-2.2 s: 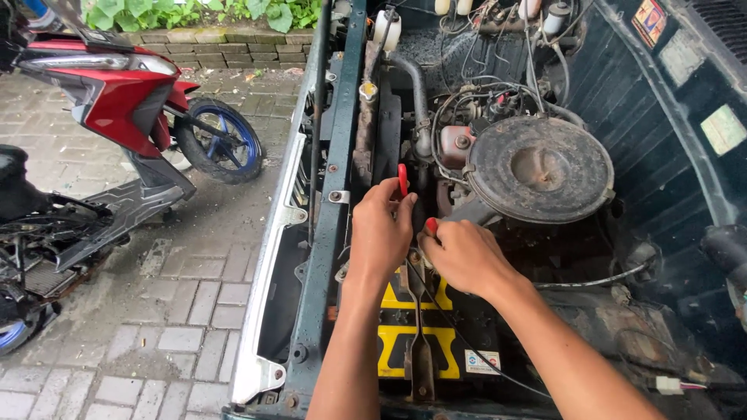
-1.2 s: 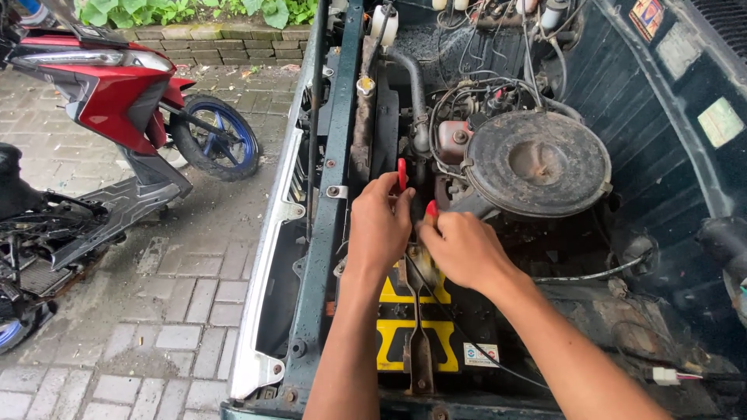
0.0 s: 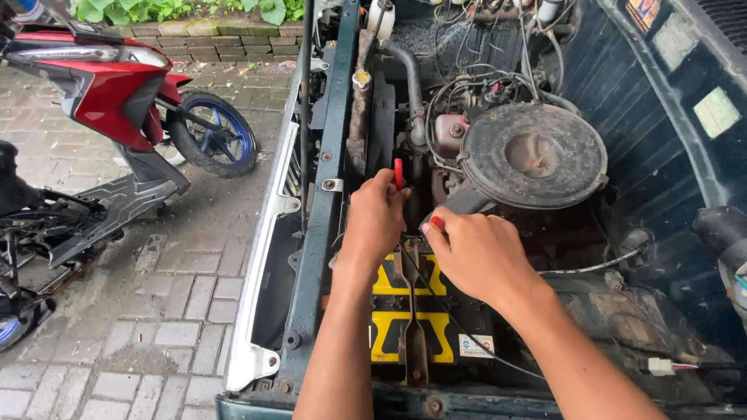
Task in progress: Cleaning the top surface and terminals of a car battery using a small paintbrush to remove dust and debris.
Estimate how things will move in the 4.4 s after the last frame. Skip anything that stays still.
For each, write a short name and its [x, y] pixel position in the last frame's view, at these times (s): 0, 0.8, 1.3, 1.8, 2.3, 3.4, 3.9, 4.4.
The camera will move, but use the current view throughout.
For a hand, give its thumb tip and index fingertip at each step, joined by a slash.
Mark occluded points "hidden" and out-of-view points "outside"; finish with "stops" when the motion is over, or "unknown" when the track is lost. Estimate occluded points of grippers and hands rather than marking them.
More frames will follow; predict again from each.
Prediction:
red-handled brush with dark bristles: [399, 188] [413, 203] [409, 209] [398, 180] [409, 199] [411, 186] [415, 202] [409, 191]
left hand: [403, 192]/[403, 183] [415, 210]/[414, 207] [412, 214]/[412, 212] [402, 182]/[398, 178] [411, 201]/[412, 193] [415, 187]/[408, 183] [420, 201]/[420, 194] [412, 190]/[409, 189]

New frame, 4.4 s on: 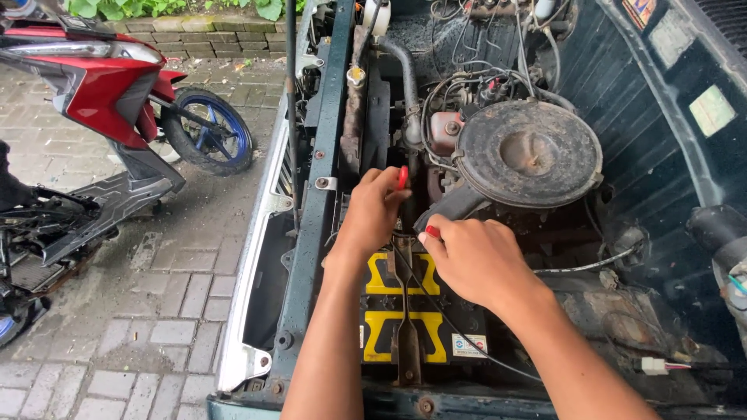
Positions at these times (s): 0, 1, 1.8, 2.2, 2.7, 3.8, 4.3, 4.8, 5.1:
wooden paintbrush with red tip: [431, 234] [428, 238] [425, 241] [425, 241] [427, 240] [447, 229] [416, 220] [413, 212] [411, 217]
red-handled brush with dark bristles: [402, 190] [417, 192] [417, 194] [417, 193] [414, 192] [395, 178] [379, 162] stops
left hand: [405, 189]/[402, 188] [421, 198]/[419, 189] [420, 198]/[419, 190] [420, 198]/[421, 187] [417, 197]/[416, 188] [401, 172]/[397, 170] [384, 155]/[378, 147] [387, 158]/[380, 151] [390, 155]/[385, 146]
right hand: [432, 233]/[434, 240] [427, 239]/[426, 241] [424, 243]/[424, 240] [425, 243]/[425, 240] [428, 242]/[427, 237] [439, 226]/[438, 238] [408, 207]/[414, 243] [407, 208]/[422, 228] [410, 217]/[419, 237]

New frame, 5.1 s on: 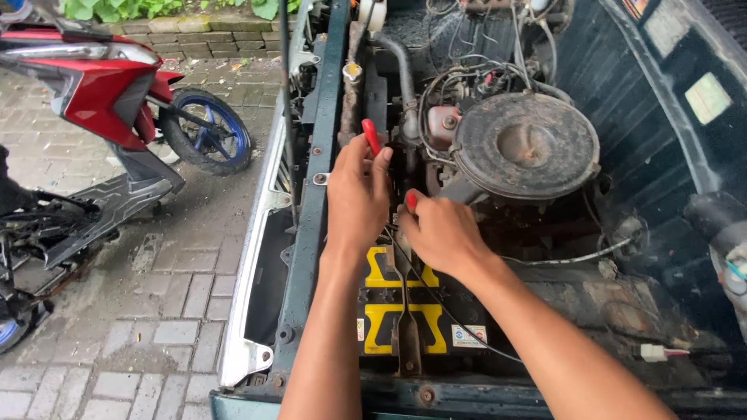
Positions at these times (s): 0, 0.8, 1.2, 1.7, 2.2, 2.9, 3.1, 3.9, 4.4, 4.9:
wooden paintbrush with red tip: [407, 210] [440, 214] [479, 286] [462, 276] [467, 269] [470, 260] [464, 277] [483, 281] [488, 284] [480, 275]
red-handled brush with dark bristles: [377, 154] [399, 156] [413, 161] [449, 181] [454, 185] [459, 186] [452, 187] [466, 199] [456, 197] [453, 199]
left hand: [385, 149]/[380, 139] [407, 157]/[399, 145] [429, 159]/[415, 148] [459, 194]/[447, 177] [459, 201]/[449, 186] [462, 201]/[455, 184] [457, 203]/[452, 182] [461, 214]/[464, 191] [450, 219]/[459, 190] [446, 218]/[453, 192]
right hand: [407, 210]/[416, 230] [433, 210]/[437, 231] [481, 282]/[482, 291] [460, 283]/[455, 287] [458, 272]/[455, 274] [455, 265]/[449, 260] [458, 278]/[458, 286] [479, 283]/[492, 300] [487, 286]/[512, 306] [477, 273]/[487, 294]

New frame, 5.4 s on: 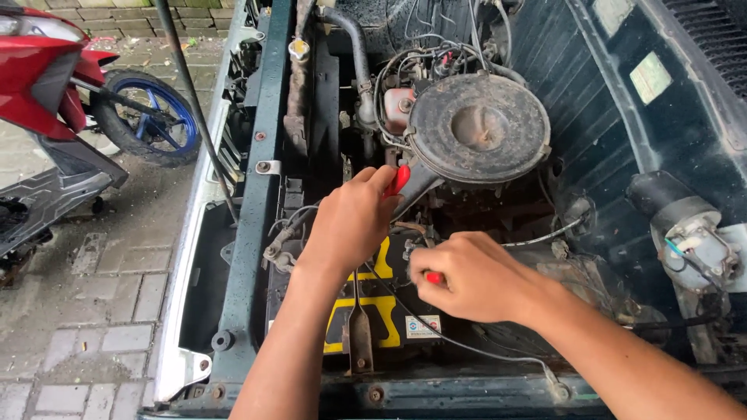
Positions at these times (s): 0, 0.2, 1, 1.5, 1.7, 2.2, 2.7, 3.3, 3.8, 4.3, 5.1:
wooden paintbrush with red tip: [427, 275] [419, 274] [408, 272] [429, 259] [406, 278] [407, 273] [408, 273] [426, 253] [414, 254] [451, 219] [420, 266]
red-handled brush with dark bristles: [397, 184] [396, 184] [393, 183] [392, 183] [392, 183] [390, 182] [386, 173] [382, 165] [388, 169] [380, 182] [369, 200]
left hand: [389, 205]/[397, 180] [390, 205]/[397, 180] [391, 203]/[394, 179] [391, 201]/[393, 182] [390, 202]/[393, 179] [388, 201]/[392, 176] [392, 188]/[383, 169] [390, 176]/[380, 161] [391, 182]/[388, 161] [390, 175]/[386, 158] [373, 189]/[369, 181]
right hand: [421, 275]/[440, 295] [411, 272]/[430, 288] [398, 275]/[409, 290] [411, 256]/[446, 279] [396, 281]/[411, 301] [395, 280]/[410, 300] [396, 280]/[405, 290] [413, 244]/[427, 270] [402, 261]/[406, 276] [438, 205]/[451, 232] [411, 270]/[410, 286]

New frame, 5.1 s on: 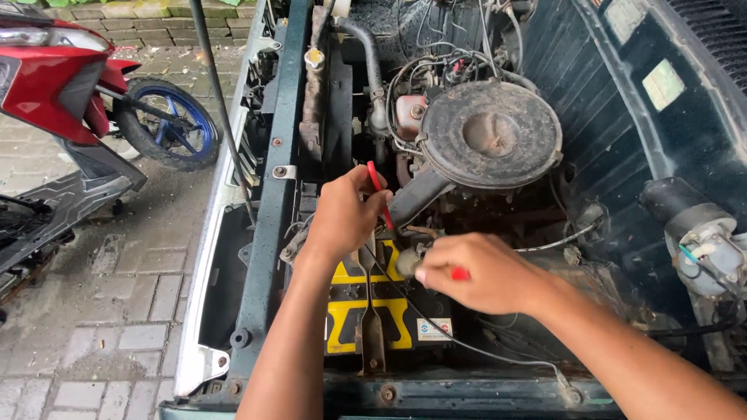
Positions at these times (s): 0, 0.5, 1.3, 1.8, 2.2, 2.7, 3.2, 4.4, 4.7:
wooden paintbrush with red tip: [433, 268] [464, 264] [438, 278] [440, 268] [422, 295] [423, 313] [423, 281] [416, 307] [421, 305]
red-handled brush with dark bristles: [383, 204] [385, 206] [390, 206] [391, 203] stops
left hand: [388, 194]/[383, 185] [390, 200]/[381, 190] [401, 221]/[399, 219] stops
right hand: [424, 272]/[423, 288] [462, 270]/[489, 295] [425, 269]/[436, 303] [437, 256]/[439, 289] [413, 288]/[416, 322] [406, 306]/[425, 341] [409, 268]/[425, 306] [398, 304]/[440, 325] [402, 301]/[435, 326]

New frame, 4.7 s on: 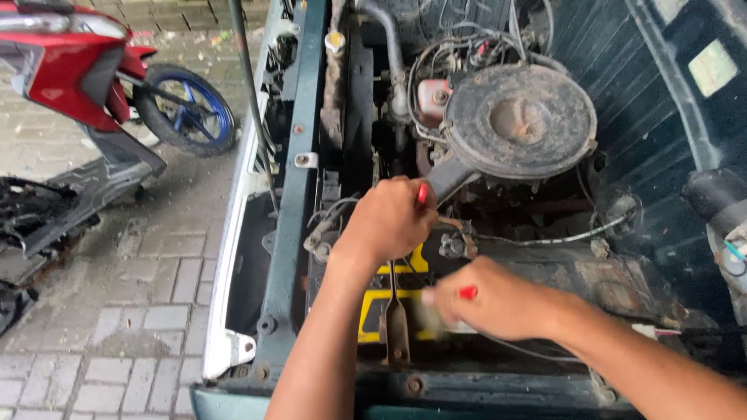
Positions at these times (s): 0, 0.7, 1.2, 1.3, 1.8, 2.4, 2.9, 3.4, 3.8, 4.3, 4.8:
wooden paintbrush with red tip: [447, 302] [425, 342] [421, 336] [423, 356] [428, 296] [413, 308] [406, 336] [413, 308] [414, 326] [390, 347] [403, 308]
red-handled brush with dark bristles: [421, 198] [415, 197] [414, 195] [414, 197] [418, 196] [415, 196] [415, 196] [415, 195] [411, 197] [407, 189] [362, 179]
left hand: [430, 213]/[425, 217] [421, 210]/[414, 216] [419, 208]/[413, 217] [421, 210]/[416, 217] [422, 205]/[413, 218] [418, 210]/[416, 218] [418, 211]/[416, 219] [419, 211]/[418, 219] [409, 205]/[402, 221] [414, 201]/[421, 210] [359, 142]/[369, 152]
right hand: [428, 298]/[461, 325] [402, 355]/[452, 366] [404, 355]/[426, 353] [400, 374]/[443, 378] [420, 309]/[430, 319] [410, 318]/[405, 316] [392, 345]/[403, 361] [409, 311]/[411, 315] [406, 330]/[417, 343] [382, 367]/[370, 355] [401, 326]/[386, 311]

